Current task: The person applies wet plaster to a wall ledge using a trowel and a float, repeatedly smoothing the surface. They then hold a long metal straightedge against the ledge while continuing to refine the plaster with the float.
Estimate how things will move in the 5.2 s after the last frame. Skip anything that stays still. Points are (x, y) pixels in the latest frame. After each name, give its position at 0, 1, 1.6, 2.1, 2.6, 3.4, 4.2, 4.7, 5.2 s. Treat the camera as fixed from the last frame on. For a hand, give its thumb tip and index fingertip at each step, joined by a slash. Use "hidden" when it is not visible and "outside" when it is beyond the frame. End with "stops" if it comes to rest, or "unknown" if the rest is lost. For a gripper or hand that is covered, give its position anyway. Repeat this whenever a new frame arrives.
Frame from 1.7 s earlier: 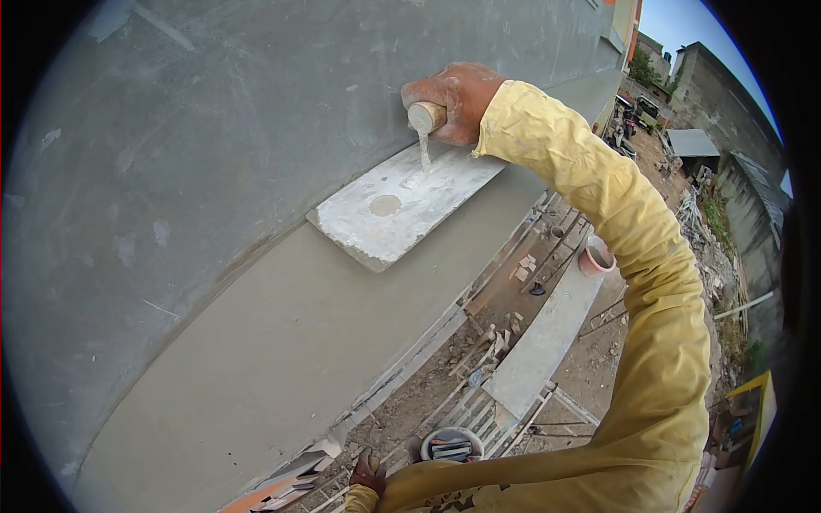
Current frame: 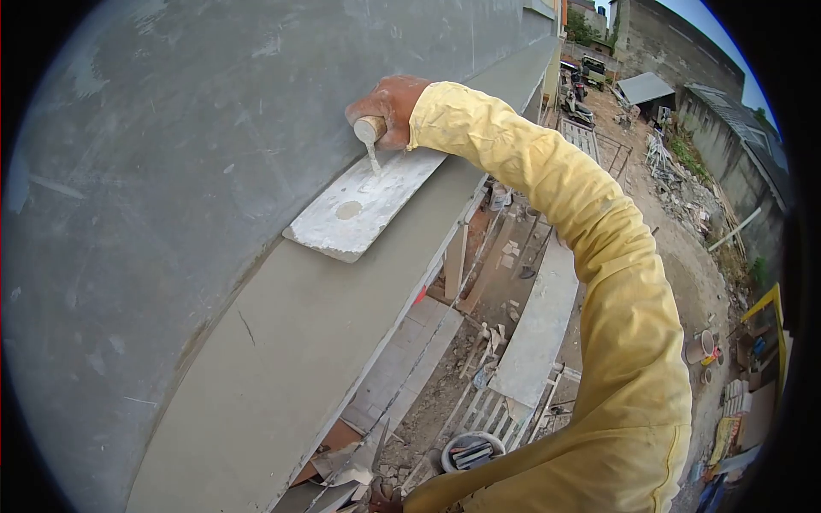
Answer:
rectangular steel float with wooden handle: (367, 196) (503, 145) (518, 109) (453, 108) (435, 119) (496, 159) hidden hidden (483, 125)
round-tipped trowel with wooden handle: (380, 454) (376, 447) (356, 470) (345, 454) (349, 469) (345, 461) hidden hidden (353, 484)
left hand: (398, 496)/(397, 481) (401, 492)/(398, 479) (387, 503)/(376, 492) (368, 492)/(373, 484) (370, 506)/(376, 493) (370, 497)/(374, 489) unknown
right hand: (379, 139)/(368, 127) (530, 124)/(526, 107) (528, 89)/(529, 85) (459, 57)/(456, 57) (427, 89)/(425, 94) (483, 114)/(494, 113) unknown

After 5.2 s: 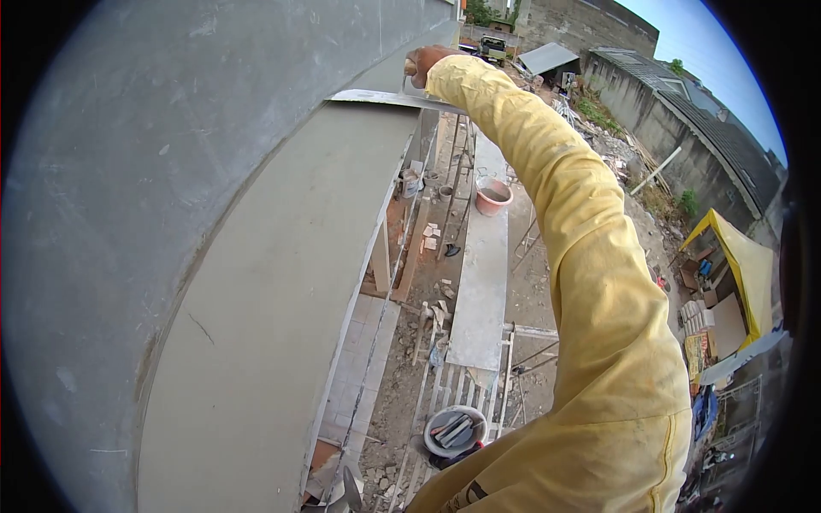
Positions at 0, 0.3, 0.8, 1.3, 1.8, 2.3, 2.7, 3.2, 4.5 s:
rectangular steel float with wooden handle: (398, 99) (386, 118) (349, 179) (288, 322) (259, 485) outside hidden outside outside
round-tipped trowel with wooden handle: (351, 492) (347, 507) outside outside outside outside outside outside outside
right hand: (419, 78)/(416, 68) (410, 94)/(406, 81) (378, 148)/(373, 125) (313, 300)/(305, 249) (251, 495)/(226, 454) unknown

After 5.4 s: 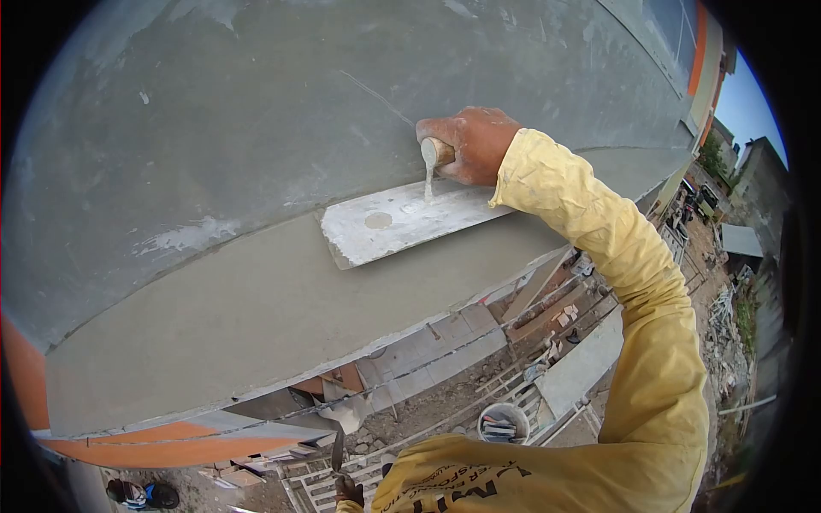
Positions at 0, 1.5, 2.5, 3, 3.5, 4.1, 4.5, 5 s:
rectangular steel float with wooden handle: (421, 215) (617, 346) (569, 401) (583, 388) (600, 288) (595, 270) (655, 240) (568, 282)
round-tipped trowel with wooden handle: (337, 454) (526, 388) (521, 367) (511, 333) (435, 381) (422, 385) (432, 380) (466, 374)
left hand: (361, 485)/(348, 476) (489, 420)/(499, 416) (480, 421)/(492, 406) (491, 422)/(484, 385) (430, 454)/(415, 424) (420, 452)/(407, 426) (425, 446)/(417, 421) (452, 435)/(443, 411)
right hand: (445, 163)/(435, 146) (598, 351)/(604, 345) (575, 410)/(574, 412) (551, 424)/(567, 405) (599, 328)/(611, 313) (595, 224)/(601, 242) (649, 202)/(655, 217) (555, 239)/(562, 251)

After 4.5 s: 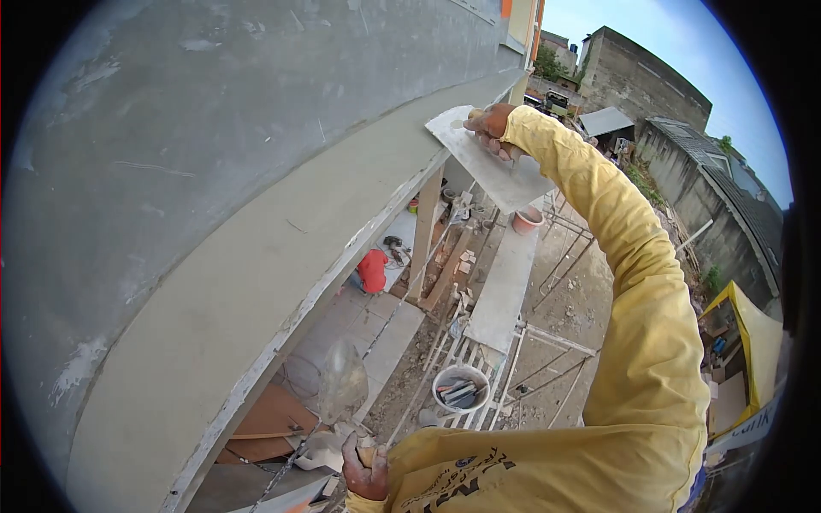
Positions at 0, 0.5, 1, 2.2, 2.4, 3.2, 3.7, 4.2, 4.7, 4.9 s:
rectangular steel float with wooden handle: (488, 156) (380, 246) (428, 166) (483, 113) (468, 110) (435, 148) (371, 207) (266, 325) (224, 506) (242, 442)
round-tipped trowel with wooden handle: (344, 391) (372, 370) (365, 360) (396, 317) (402, 311) (361, 354) (332, 402) (318, 425) (303, 449) (295, 461)
left hand: (377, 452)/(355, 434) (394, 430)/(372, 413) (399, 418)/(375, 406) (430, 366)/(408, 353) (431, 361)/(410, 347) (386, 413)/(368, 395) (351, 466)/(335, 447) (342, 489)/(326, 469) (339, 501)/(325, 482) (338, 497)/(319, 480)
right hand: (465, 126)/(478, 136) (340, 214)/(365, 220) (402, 133)/(414, 142) (479, 104)/(483, 95) (474, 94)/(474, 86) (444, 126)/(438, 117) (384, 175)/(382, 156) (271, 288)/(271, 252) (220, 458)/(185, 429) (257, 388)/(215, 359)

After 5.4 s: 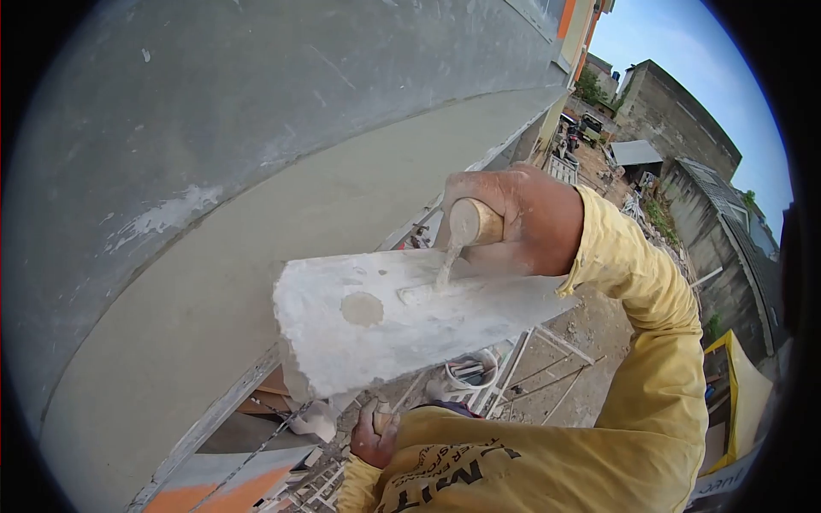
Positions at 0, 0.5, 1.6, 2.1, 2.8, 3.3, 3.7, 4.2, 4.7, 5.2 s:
rectangular steel float with wooden handle: (417, 305) (363, 289) (552, 160) (505, 189) (501, 161) (447, 228) (396, 279) (408, 215) (355, 277) (476, 176)
round-tipped trowel with wooden handle: (382, 410) (390, 392) (415, 321) (448, 314) (440, 326) (422, 335) (405, 383) (412, 351) (411, 367) (424, 337)
left hand: (391, 421)/(373, 400) (400, 423)/(380, 401) (427, 381)/(408, 365) (453, 364)/(434, 344) (444, 381)/(425, 361) (422, 397)/(406, 375) (417, 408)/(399, 386) (413, 411)/(397, 390) (419, 410)/(402, 387) (427, 394)/(409, 373)
right hand: (475, 269)/(452, 230) (347, 274)/(373, 251) (538, 132)/(547, 145) (511, 166)/(509, 165) (510, 141)/(511, 129) (474, 192)/(454, 175) (434, 226)/(409, 194) (456, 203)/(462, 167) (363, 245)/(375, 206) (473, 148)/(484, 133)

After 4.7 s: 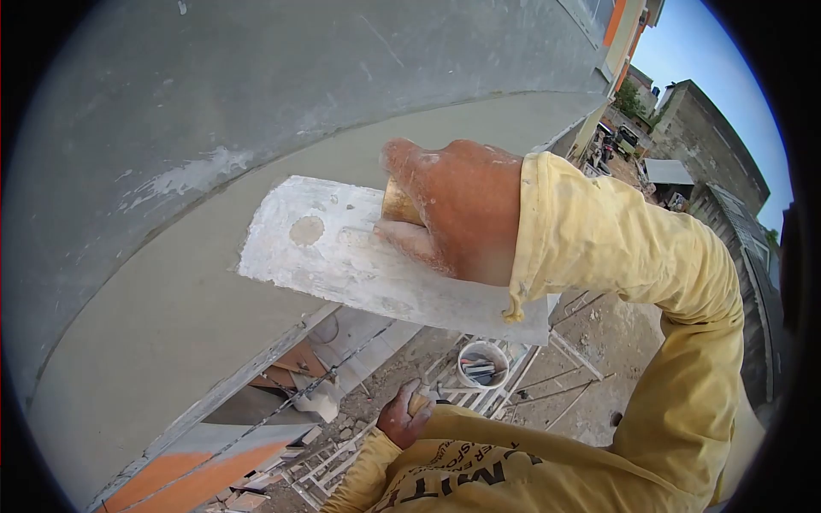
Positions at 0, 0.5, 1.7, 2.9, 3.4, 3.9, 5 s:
rectangular steel float with wooden handle: (391, 263) (519, 173) (549, 274) (561, 281) (566, 230) (569, 161) (564, 158)
round-tipped trowel with wooden handle: (428, 362) (445, 332) (512, 275) (542, 229) (516, 218) (481, 250) (493, 255)
left hand: (430, 406)/(416, 381) (440, 391)/(425, 367) (513, 300)/(509, 301) (533, 263)/(529, 259) (531, 277)/(513, 250) (499, 308)/(478, 289) (496, 310)/(484, 289)
right hand: (406, 230)/(421, 189) (520, 143)/(532, 129) (559, 273)/(555, 274) (568, 287)/(565, 294) (555, 263)/(571, 249) (586, 178)/(585, 169) (566, 139)/(569, 144)

